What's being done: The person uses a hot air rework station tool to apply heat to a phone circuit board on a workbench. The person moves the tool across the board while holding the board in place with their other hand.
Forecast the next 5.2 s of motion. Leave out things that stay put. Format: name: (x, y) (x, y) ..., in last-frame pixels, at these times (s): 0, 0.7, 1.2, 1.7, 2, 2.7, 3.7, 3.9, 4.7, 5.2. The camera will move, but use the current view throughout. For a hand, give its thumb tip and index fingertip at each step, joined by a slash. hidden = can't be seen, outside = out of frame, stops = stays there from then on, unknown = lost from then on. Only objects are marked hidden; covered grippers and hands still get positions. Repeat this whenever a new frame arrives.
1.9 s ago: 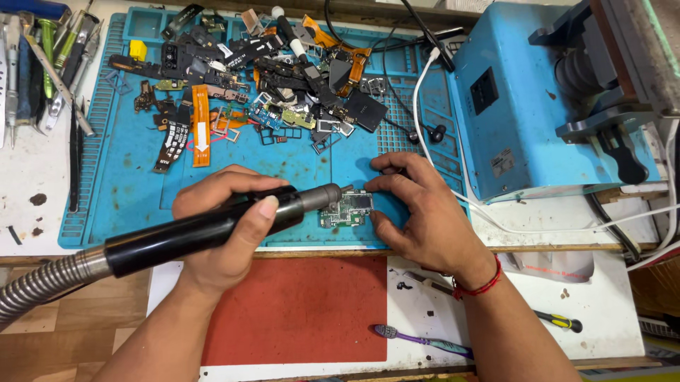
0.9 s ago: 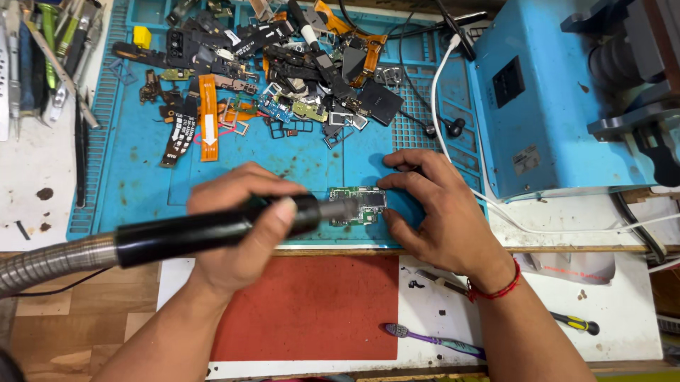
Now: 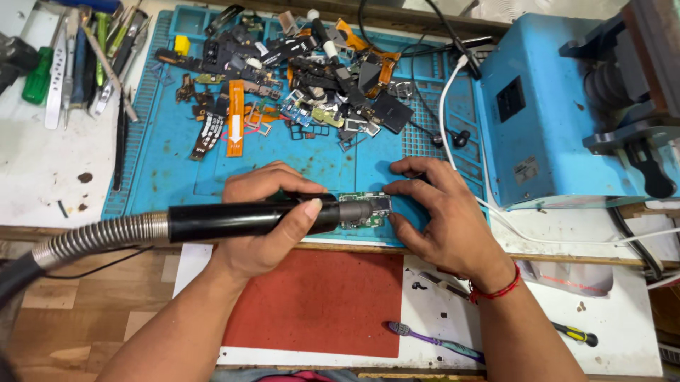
black hot air gun handle: (260, 219) (259, 217) (253, 226) (258, 222) (259, 219) (257, 216) (253, 215) (260, 225) (252, 211) (250, 209)

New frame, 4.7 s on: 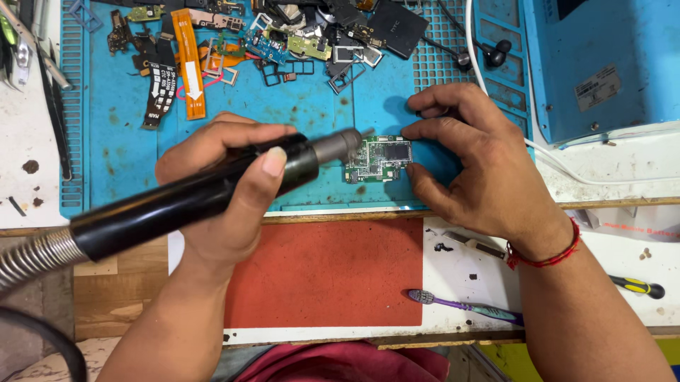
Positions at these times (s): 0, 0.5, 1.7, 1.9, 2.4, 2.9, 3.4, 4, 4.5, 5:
black hot air gun handle: (210, 193) (208, 190) (216, 200) (219, 193) (227, 191) (241, 205) (241, 214) (217, 187) (221, 205) (217, 201)
green phone circuit board: (378, 158) (376, 160) (371, 170) (370, 170) stops
left hand: (287, 169)/(285, 149) (286, 170)/(289, 150) (287, 176)/(292, 153) (293, 174)/(293, 150) (299, 174)/(297, 146) (312, 187)/(310, 160) (310, 192)/(310, 161) (288, 164)/(287, 146) (294, 177)/(295, 161) (289, 175)/(288, 156)

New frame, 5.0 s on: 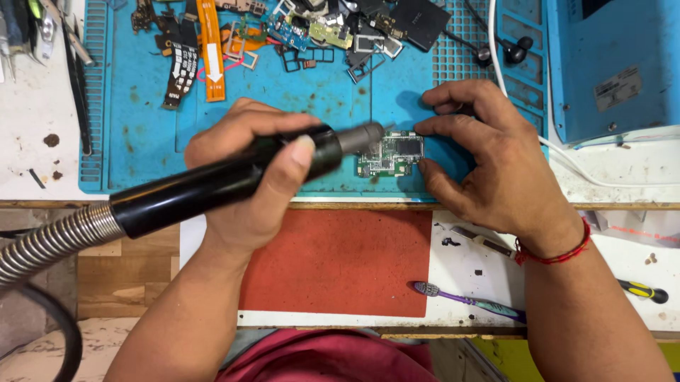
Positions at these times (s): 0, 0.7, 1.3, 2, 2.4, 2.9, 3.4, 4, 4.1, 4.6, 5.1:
black hot air gun handle: (239, 178) (250, 184) (250, 192) (245, 192) (246, 191) (254, 200) (244, 193) (233, 180) (234, 183) (223, 172) (235, 179)
green phone circuit board: (389, 154) (391, 155) (391, 152) (391, 153) (391, 151) (390, 154) (391, 152) (400, 145) (398, 146) (405, 142) (407, 144)
left hand: (312, 157)/(311, 138) (332, 169)/(322, 142) (323, 168)/(320, 142) (320, 161)/(315, 140) (322, 165)/(317, 142) (327, 176)/(324, 147) (315, 163)/(315, 147) (303, 155)/(301, 140) (301, 148)/(299, 132) (296, 152)/(299, 132) (313, 161)/(308, 137)
right hand: (426, 166)/(420, 132) (427, 168)/(421, 130) (428, 169)/(421, 132) (427, 168)/(421, 132) (428, 170)/(421, 133) (428, 171)/(420, 133) (428, 171)/(420, 133) (440, 159)/(431, 122) (433, 162)/(426, 116) (418, 170)/(423, 120) (420, 173)/(420, 122)

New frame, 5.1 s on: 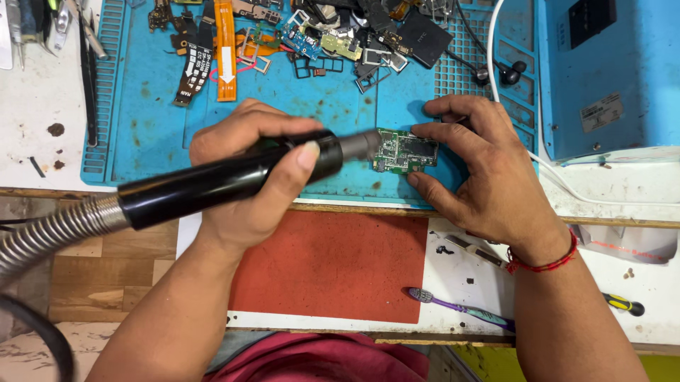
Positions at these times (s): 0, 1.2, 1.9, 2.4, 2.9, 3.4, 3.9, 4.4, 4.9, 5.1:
black hot air gun handle: (242, 177) (237, 175) (237, 183) (249, 189) (257, 192) (256, 194) (255, 192) (258, 201) (255, 198) (254, 188)
green phone circuit board: (405, 152) (401, 158) (404, 157) (407, 154) (405, 154) (400, 150) (391, 160) (389, 165) (385, 165) (385, 171)
left hand: (319, 163)/(314, 140) (309, 161)/(305, 138) (312, 157)/(308, 145) (314, 157)/(310, 141) (320, 164)/(316, 143) (317, 167)/(316, 146) (320, 175)/(321, 149) (329, 180)/(326, 153) (326, 176)/(323, 152) (331, 172)/(325, 144)
right hand: (416, 180)/(419, 132) (419, 183)/(419, 141) (422, 183)/(421, 138) (424, 185)/(421, 133) (420, 184)/(423, 130) (423, 177)/(430, 131) (425, 183)/(422, 142) (424, 184)/(421, 146) (418, 185)/(414, 149) (417, 184)/(414, 148)

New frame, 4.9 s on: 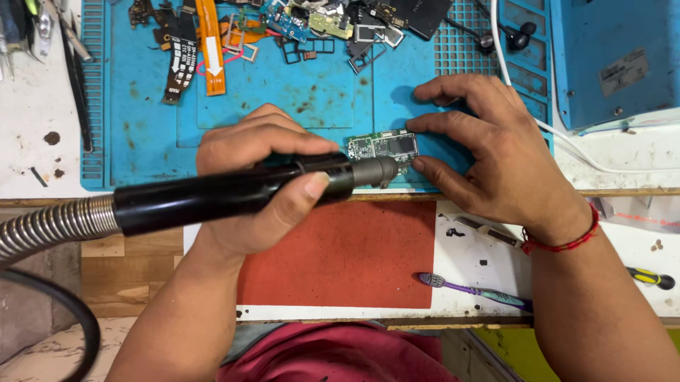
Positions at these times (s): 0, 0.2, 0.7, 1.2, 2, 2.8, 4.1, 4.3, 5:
black hot air gun handle: (246, 192) (245, 182) (249, 174) (243, 173) (244, 176) (258, 184) (246, 191) (251, 195) (251, 186)
left hand: (317, 164)/(315, 140) (322, 160)/(316, 132) (323, 156)/(315, 129) (315, 156)/(312, 133) (316, 155)/(316, 132) (332, 164)/(322, 138) (317, 160)/(314, 133) (324, 166)/(318, 138) (322, 164)/(316, 137)
right hand: (420, 168)/(413, 130) (419, 167)/(413, 129) (422, 165)/(415, 127) (421, 168)/(415, 128) (419, 166)/(415, 128) (419, 168)/(414, 127) (430, 159)/(422, 121) (429, 157)/(420, 121) (428, 156)/(426, 123)

